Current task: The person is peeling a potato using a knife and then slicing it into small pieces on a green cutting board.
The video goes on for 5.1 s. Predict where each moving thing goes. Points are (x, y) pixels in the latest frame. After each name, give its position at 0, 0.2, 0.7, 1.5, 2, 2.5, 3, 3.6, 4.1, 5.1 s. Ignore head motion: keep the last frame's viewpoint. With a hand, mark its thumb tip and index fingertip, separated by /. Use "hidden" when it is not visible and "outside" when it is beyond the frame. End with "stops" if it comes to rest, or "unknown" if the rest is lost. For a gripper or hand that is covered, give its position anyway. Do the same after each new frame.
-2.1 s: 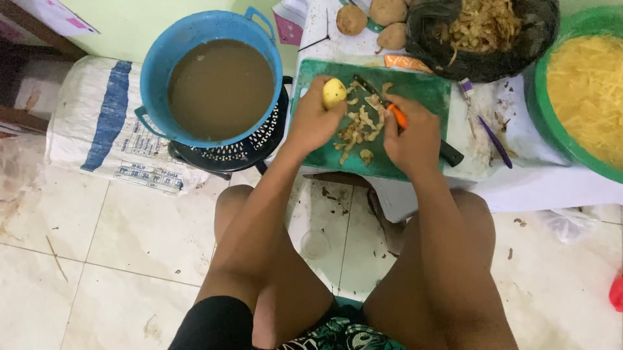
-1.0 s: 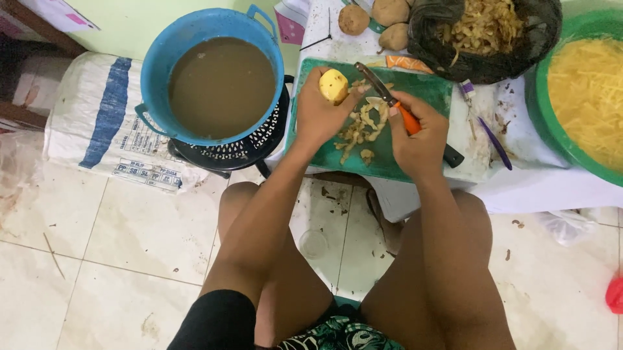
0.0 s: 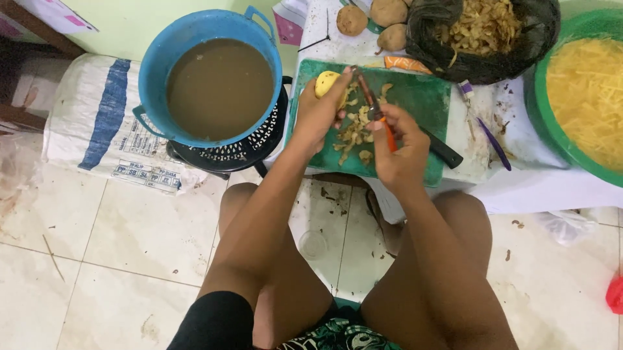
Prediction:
peeled yellow potato: (328, 84) (334, 89) (328, 84) (342, 88) (339, 95) (339, 94) (345, 103) (341, 90) stops
orange-handled peeler: (378, 112) (386, 110) (386, 113) (388, 109) (370, 117) (353, 119) (368, 109) (353, 112) (351, 112) (357, 107)
left hand: (350, 71)/(338, 87) (327, 68)/(345, 82) (321, 65)/(333, 72) (327, 69)/(347, 76) (313, 70)/(341, 94) (320, 77)/(345, 95) (328, 72)/(349, 97) (321, 76)/(335, 73) (311, 69)/(335, 69) (321, 69)/(333, 77)
right hand: (377, 120)/(377, 108) (385, 125)/(390, 107) (388, 126)/(391, 109) (396, 111)/(393, 95) (369, 120)/(368, 107) (352, 123)/(349, 110) (368, 114)/(364, 102) (356, 120)/(349, 106) (353, 121)/(350, 108) (360, 113)/(353, 100)

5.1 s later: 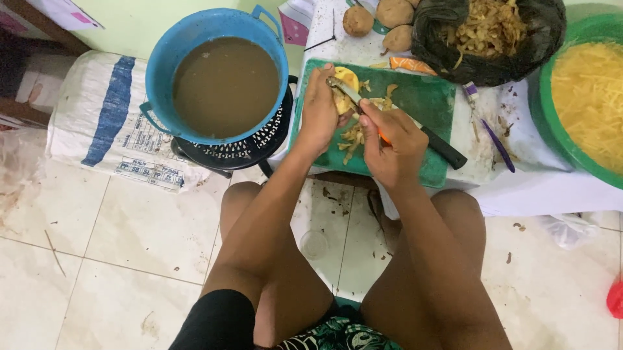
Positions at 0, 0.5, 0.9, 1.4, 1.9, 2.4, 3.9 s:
peeled yellow potato: (345, 87) (349, 95) (359, 98) (340, 85) (343, 84) (344, 85) (355, 99)
orange-handled peeler: (363, 106) (371, 100) (382, 87) (366, 109) (365, 107) (365, 107) (374, 100)
left hand: (327, 68)/(339, 76) (330, 72)/(340, 68) (343, 73)/(356, 85) (323, 67)/(342, 77) (323, 69)/(349, 86) (326, 77)/(329, 60) (337, 74)/(352, 101)
right hand: (366, 113)/(360, 99) (372, 108)/(367, 95) (385, 90)/(379, 78) (367, 116)/(363, 103) (368, 115)/(361, 102) (365, 113)/(361, 100) (375, 102)/(370, 91)

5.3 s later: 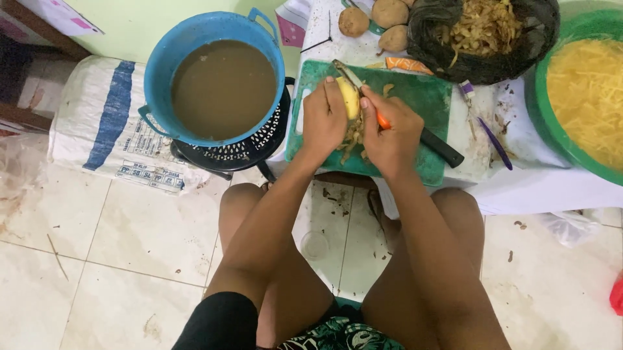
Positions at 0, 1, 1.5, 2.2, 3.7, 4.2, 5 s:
peeled yellow potato: (348, 98) (347, 101) (329, 100) (339, 87) (341, 93) (343, 95) (350, 101)
orange-handled peeler: (364, 93) (383, 101) (388, 105) (358, 118) (358, 108) (384, 94) (378, 90)
left hand: (327, 74)/(342, 106) (327, 73)/(346, 74) (318, 71)/(346, 82) (324, 68)/(348, 102) (322, 74)/(332, 70) (329, 71)/(351, 74) (337, 74)/(351, 94)
right hand: (365, 99)/(360, 87) (381, 105)/(386, 91) (378, 104)/(395, 111) (355, 128)/(360, 110) (356, 113)/(357, 98) (387, 96)/(385, 86) (382, 94)/(382, 84)

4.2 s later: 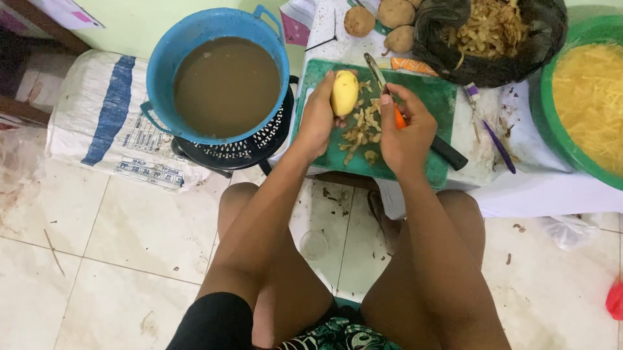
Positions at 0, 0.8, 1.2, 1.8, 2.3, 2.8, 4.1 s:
orange-handled peeler: (386, 93) (381, 89) (388, 92) (388, 95) (367, 108) (362, 108) (378, 91)
left hand: (331, 69)/(354, 73) (340, 72)/(353, 93) (336, 69)/(347, 85) (333, 69)/(354, 84) (316, 65)/(336, 86) (326, 70)/(323, 67) (328, 74)/(344, 94)
right hand: (390, 95)/(388, 85) (385, 93)/(385, 83) (392, 98)/(391, 88) (393, 101)/(391, 89) (366, 114)/(367, 101) (362, 114)/(363, 99) (379, 97)/(380, 85)

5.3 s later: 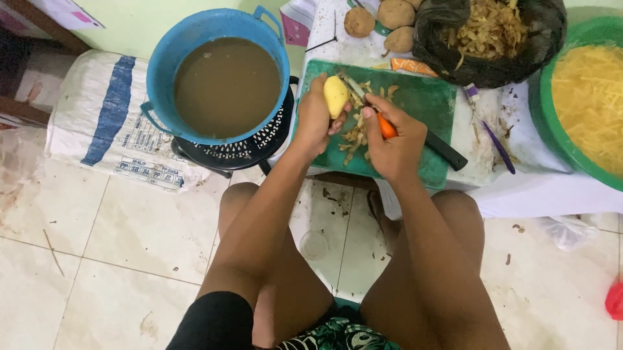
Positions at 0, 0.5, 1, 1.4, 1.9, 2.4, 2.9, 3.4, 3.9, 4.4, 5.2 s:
peeled yellow potato: (336, 96) (336, 98) (334, 87) (335, 90) (344, 97) (341, 86) (340, 88) (344, 91) (349, 94) (341, 92) (587, 96)
orange-handled peeler: (370, 105) (365, 104) (379, 99) (359, 109) (377, 90) (390, 102) (394, 105) (405, 102) (394, 108) (379, 119) (396, 125)
left hand: (322, 71)/(342, 95) (321, 71)/(340, 97) (318, 66)/(348, 92) (323, 68)/(334, 94) (330, 73)/(338, 91) (328, 73)/(335, 68) (350, 98)/(342, 72) (354, 119)/(349, 75) (361, 103)/(356, 73) (337, 79)/(345, 74) (369, 88)/(388, 91)
right hand: (367, 109)/(367, 96) (363, 109)/(363, 96) (384, 105)/(381, 93) (361, 115)/(361, 101) (378, 93)/(380, 82) (392, 111)/(394, 99) (368, 102)/(401, 111) (392, 97)/(403, 114) (381, 112)/(398, 107) (366, 118)/(375, 91) (572, 98)/(605, 80)

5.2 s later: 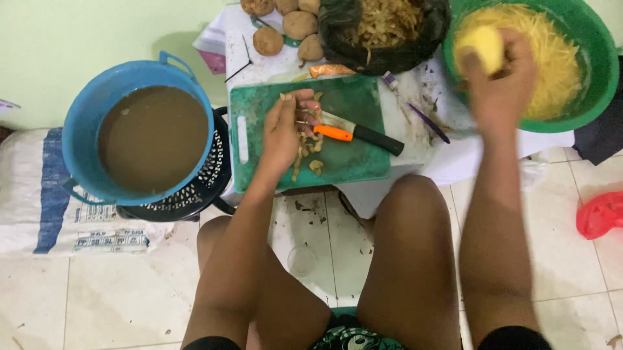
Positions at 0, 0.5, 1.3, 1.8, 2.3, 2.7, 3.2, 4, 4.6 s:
peeled yellow potato: (482, 51) (498, 62) (517, 75) (536, 67) (548, 55) (555, 61) (505, 78) stops
orange-handled peeler: (317, 128) (317, 128) (317, 128) (317, 128) (317, 128) (317, 128) (317, 128) (306, 130) (392, 114)
left hand: (289, 97)/(310, 94) (294, 96)/(313, 94) (408, 93)/(409, 98) (359, 49)/(350, 52) (354, 22)/(353, 9) (360, 18)/outside (254, 98)/(254, 90) (253, 141)/(251, 131) (243, 160)/(234, 163)
right hand: (471, 55)/(491, 32) (477, 79)/(479, 67) (519, 95)/(509, 60) (522, 69)/(523, 68) (531, 56)/(539, 48) (552, 63)/(555, 53) (496, 86)/(502, 63) (340, 137)/(336, 126) (419, 134)/(423, 119)

